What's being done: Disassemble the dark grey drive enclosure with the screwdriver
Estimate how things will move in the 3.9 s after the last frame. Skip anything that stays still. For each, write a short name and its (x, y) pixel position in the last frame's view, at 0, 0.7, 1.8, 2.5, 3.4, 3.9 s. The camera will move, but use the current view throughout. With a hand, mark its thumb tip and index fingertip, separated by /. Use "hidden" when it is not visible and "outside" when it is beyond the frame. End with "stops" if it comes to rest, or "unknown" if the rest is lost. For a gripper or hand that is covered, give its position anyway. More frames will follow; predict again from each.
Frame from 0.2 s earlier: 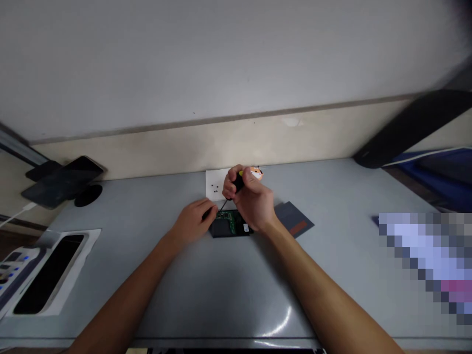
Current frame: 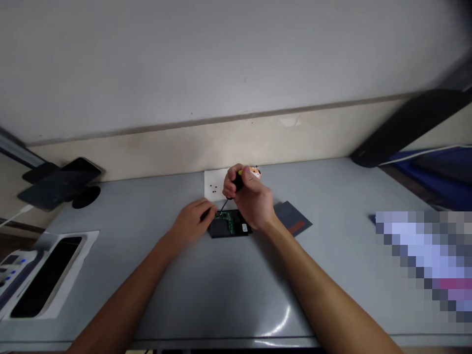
black and yellow screwdriver: (235, 188) (233, 189) (231, 192) (234, 190) (267, 175) (285, 171)
left hand: (216, 209)/(215, 217) (215, 209)/(216, 216) (215, 209)/(214, 217) (215, 209)/(216, 217) (218, 212)/(220, 213) (234, 190)/(233, 191)
right hand: (243, 166)/(237, 181) (239, 168)/(234, 183) (235, 172)/(230, 187) (239, 170)/(233, 185) (285, 146)/(272, 164) (295, 153)/(286, 165)

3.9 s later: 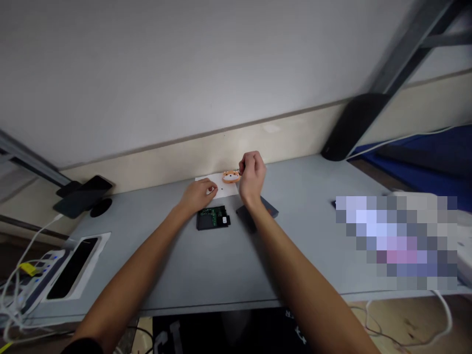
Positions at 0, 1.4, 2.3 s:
black and yellow screwdriver: (242, 169) (270, 217) (271, 215)
dark grey drive enclosure shell: (211, 220) (215, 211) (209, 212)
green circuit board: (217, 215) (217, 209) (223, 233)
dark grey enclosure lid with orange label: (258, 213) (244, 210) (239, 205)
left hand: (214, 190)/(215, 191) (224, 222)/(223, 195) (198, 210)/(205, 200)
right hand: (246, 155)/(242, 165) (255, 219)/(249, 209) (254, 214)/(248, 207)

